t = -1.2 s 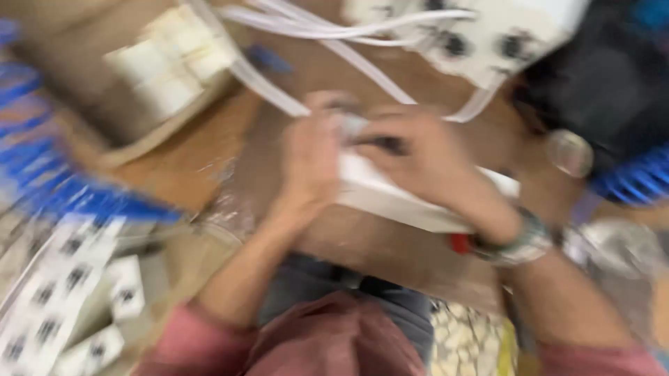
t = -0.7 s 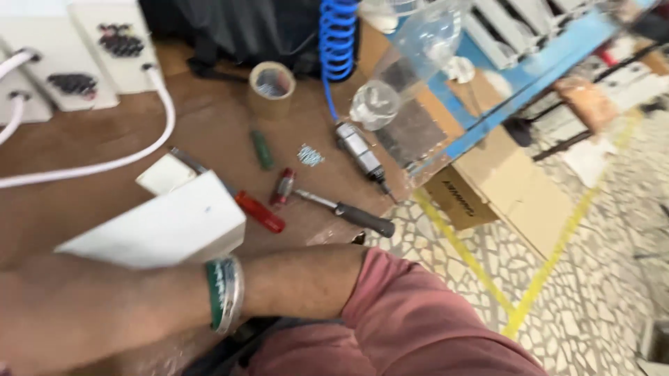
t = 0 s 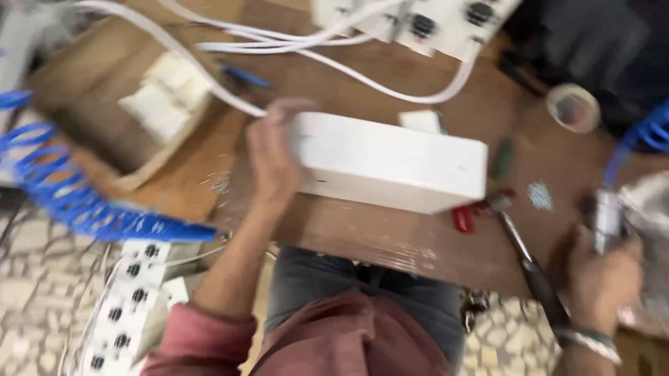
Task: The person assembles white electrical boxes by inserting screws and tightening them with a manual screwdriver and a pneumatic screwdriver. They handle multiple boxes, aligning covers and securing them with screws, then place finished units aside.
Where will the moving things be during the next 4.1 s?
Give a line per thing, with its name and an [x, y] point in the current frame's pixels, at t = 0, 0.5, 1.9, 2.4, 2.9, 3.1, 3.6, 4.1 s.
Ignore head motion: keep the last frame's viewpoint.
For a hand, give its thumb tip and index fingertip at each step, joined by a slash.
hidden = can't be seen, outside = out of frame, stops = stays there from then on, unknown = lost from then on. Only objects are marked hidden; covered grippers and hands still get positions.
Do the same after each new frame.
white electrical box with cable: [387, 163] [319, 164] [311, 150] stops
silver pneumatic screwdriver: [606, 225] [382, 29] [230, 26] [240, 27] [237, 29] [237, 31] [240, 33] [236, 41]
left hand: [279, 117]/[310, 105] [231, 111]/[275, 118] [235, 104]/[269, 121] [241, 105]/[275, 123] [235, 101]/[272, 114] [236, 103]/[274, 116] [235, 102]/[273, 117] [238, 103]/[273, 128]
right hand: [581, 228]/[622, 237] [370, 23]/[369, 25] [235, 71]/[226, 30] [243, 71]/[228, 23] [244, 68]/[236, 28] [243, 69]/[226, 26] [243, 72]/[232, 29] [241, 77]/[235, 39]

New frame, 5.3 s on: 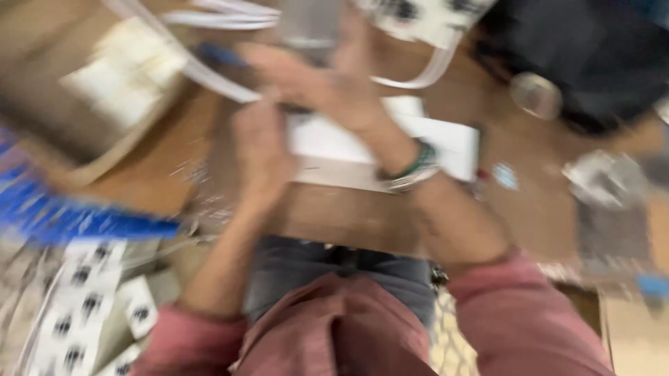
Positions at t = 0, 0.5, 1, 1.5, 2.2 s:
white electrical box with cable: [371, 153] [392, 160] [384, 196] [393, 144] [414, 146]
silver pneumatic screwdriver: [310, 31] [573, 213] [576, 238] stops
left hand: [286, 118]/[290, 94] [331, 129]/[324, 111] [312, 204]/[290, 179] [314, 172]/[285, 119] [457, 143]/[426, 114]
right hand: [265, 58]/[275, 43] [554, 230]/[592, 211] [498, 192]/[444, 189] [419, 213]/[454, 162] [546, 174]/[492, 138]

